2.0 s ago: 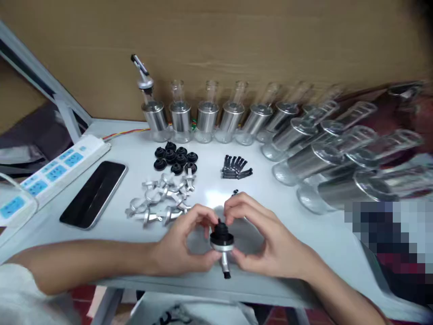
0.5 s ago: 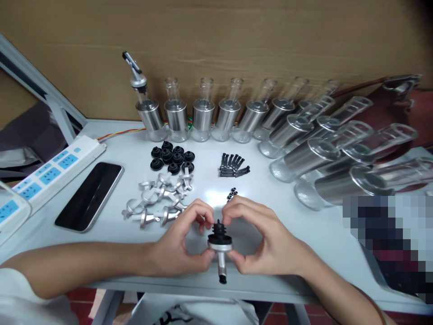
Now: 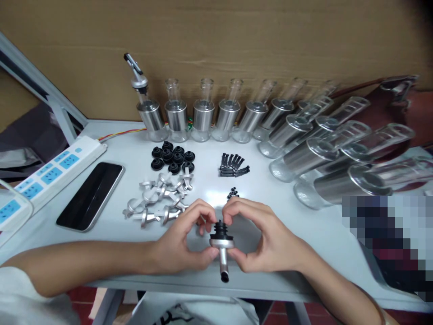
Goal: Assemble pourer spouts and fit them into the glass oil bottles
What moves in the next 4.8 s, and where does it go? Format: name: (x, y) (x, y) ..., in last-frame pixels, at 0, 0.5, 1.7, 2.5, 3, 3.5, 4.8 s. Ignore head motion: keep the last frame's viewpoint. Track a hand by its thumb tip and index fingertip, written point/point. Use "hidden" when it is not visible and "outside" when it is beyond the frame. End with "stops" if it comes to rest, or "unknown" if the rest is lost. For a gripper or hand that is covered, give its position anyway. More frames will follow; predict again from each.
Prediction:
silver pourer spout with black stopper: (222, 243) (220, 248) (218, 241) (221, 239) (220, 236) (221, 235) (217, 224)
left hand: (215, 250)/(216, 227) (214, 254)/(214, 233) (209, 247)/(212, 227) (223, 250)/(216, 229) (221, 247)/(218, 225) (220, 244)/(217, 224) (210, 215)/(211, 218)
right hand: (230, 245)/(229, 229) (226, 249)/(229, 234) (228, 242)/(225, 230) (226, 239)/(222, 229) (227, 234)/(224, 226) (227, 233)/(222, 222) (216, 236)/(222, 227)

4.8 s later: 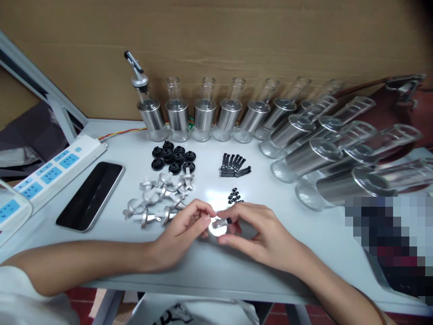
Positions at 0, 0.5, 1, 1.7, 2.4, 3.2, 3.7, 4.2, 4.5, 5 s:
silver pourer spout with black stopper: (218, 226) (216, 219) (216, 216) (217, 224) (214, 222) (215, 224) (215, 226) (216, 226) (219, 233) (219, 231)
black plastic lever: (244, 172) (244, 172) (244, 172) (245, 177) (235, 208) (231, 206) (233, 211) (233, 212) (236, 218) (233, 215)
left hand: (212, 217)/(212, 220) (218, 226)/(211, 214) (221, 238)/(223, 217) (219, 241)/(230, 231) (214, 234)/(224, 217) (219, 238)/(227, 225) (217, 240)/(226, 226) (218, 239)/(226, 226) (221, 250)/(230, 235) (223, 249)/(231, 232)
right hand: (217, 238)/(223, 229) (221, 223)/(232, 222) (223, 223)/(217, 220) (253, 172)/(253, 174) (228, 199)/(232, 199) (229, 218)/(225, 200) (235, 232)/(232, 205) (237, 233)/(232, 203) (243, 237)/(232, 208) (233, 239)/(234, 207)

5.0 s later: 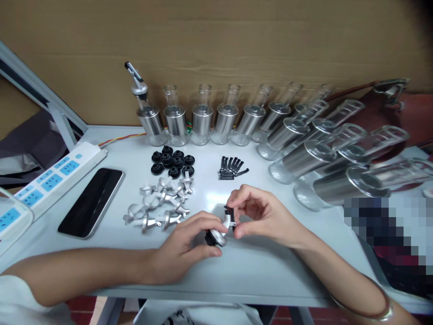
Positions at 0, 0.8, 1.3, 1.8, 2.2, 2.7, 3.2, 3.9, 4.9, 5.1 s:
silver pourer spout with black stopper: (219, 235) (218, 233) (215, 226) (214, 227) (215, 227) (217, 233) (218, 235) (223, 243) (251, 213) (250, 200)
black plastic lever: (231, 218) (232, 217) (235, 211) (232, 213) (232, 214) (235, 221) (233, 222) (242, 238) (264, 197) (260, 187)
left hand: (223, 252)/(231, 235) (221, 248)/(230, 233) (218, 240)/(224, 225) (218, 239)/(224, 224) (218, 240)/(223, 223) (221, 247)/(228, 231) (224, 252)/(231, 235) (217, 257)/(213, 235) (174, 98)/(167, 70) (170, 98)/(166, 86)
right hand: (233, 242)/(233, 210) (231, 235)/(232, 207) (224, 232)/(230, 203) (224, 234)/(227, 206) (228, 242)/(228, 207) (237, 235)/(234, 212) (232, 238)/(233, 213) (235, 273)/(203, 216) (263, 214)/(244, 198) (260, 197)/(238, 188)

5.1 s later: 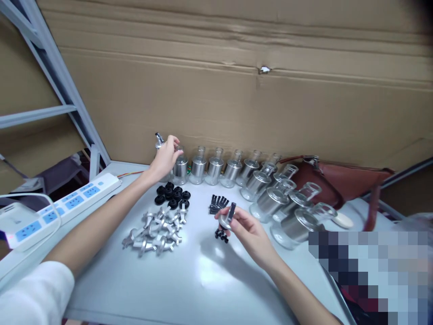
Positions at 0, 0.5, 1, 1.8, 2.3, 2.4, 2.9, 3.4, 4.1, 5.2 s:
silver pourer spout with black stopper: (225, 221) (260, 223) (230, 238) (221, 261) (218, 275) (219, 261) (183, 148) stops
black plastic lever: (231, 212) (254, 205) (234, 217) (222, 245) (222, 270) (223, 256) (183, 139) stops
glass oil bottle with steel sleeve: (180, 169) (194, 221) (206, 264) (214, 277) (212, 287) (212, 278) (180, 170) stops
left hand: (180, 152)/(179, 145) (204, 196)/(196, 194) (216, 278)/(209, 246) (219, 283)/(218, 276) (217, 296)/(225, 296) (216, 287)/(224, 286) (185, 155)/(177, 150) (182, 154)/(178, 150) (186, 214)/(183, 214) (206, 250)/(208, 244)
right hand: (229, 217)/(219, 215) (275, 215)/(263, 211) (235, 254)/(239, 236) (220, 268)/(203, 239) (221, 291)/(201, 262) (227, 283)/(212, 266) (244, 251)/(228, 244) (242, 243)/(225, 242) (220, 223)/(209, 225) (211, 244)/(209, 238)

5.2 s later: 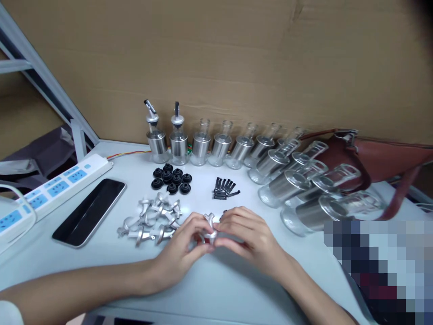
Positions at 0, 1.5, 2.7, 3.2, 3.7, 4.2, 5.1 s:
silver pourer spout: (210, 231) (217, 229) (220, 231) (219, 235) (219, 238) (218, 242) (227, 218)
left hand: (210, 242)/(212, 237) (210, 247)/(221, 238) (209, 246)/(221, 238) (210, 251)/(219, 233) (209, 254)/(220, 236) (210, 260)/(221, 242) (164, 165)/(164, 171)
right hand: (216, 240)/(214, 232) (236, 217)/(229, 219) (231, 222)/(232, 221) (232, 225)/(234, 228) (230, 226)/(232, 229) (228, 230)/(232, 235) (231, 215)/(233, 210)

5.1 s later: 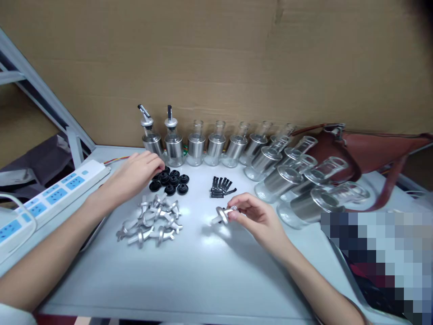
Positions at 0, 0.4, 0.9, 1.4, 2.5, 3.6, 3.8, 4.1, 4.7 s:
silver pourer spout: (223, 215) (222, 216) (224, 211) (217, 219) (215, 230) (218, 218) (217, 224) (213, 233) (213, 227)
black ribbed stopper: hidden (163, 173) (173, 171) (204, 216) (207, 231) (213, 222) (213, 229) (211, 238) (211, 232)
left hand: (160, 167)/(161, 173) (164, 173)/(161, 179) (168, 170)/(165, 176) (198, 208)/(191, 217) (207, 235)/(209, 229) (205, 223)/(213, 222) (204, 231)/(206, 231) (204, 248)/(196, 233) (201, 239)/(194, 228)
right hand: (226, 212)/(229, 208) (226, 212)/(226, 208) (228, 214)/(235, 212) (222, 227)/(229, 226) (219, 234)/(223, 238) (213, 233)/(207, 211) (213, 236)/(205, 220) (213, 253)/(204, 234) (214, 240)/(204, 222)

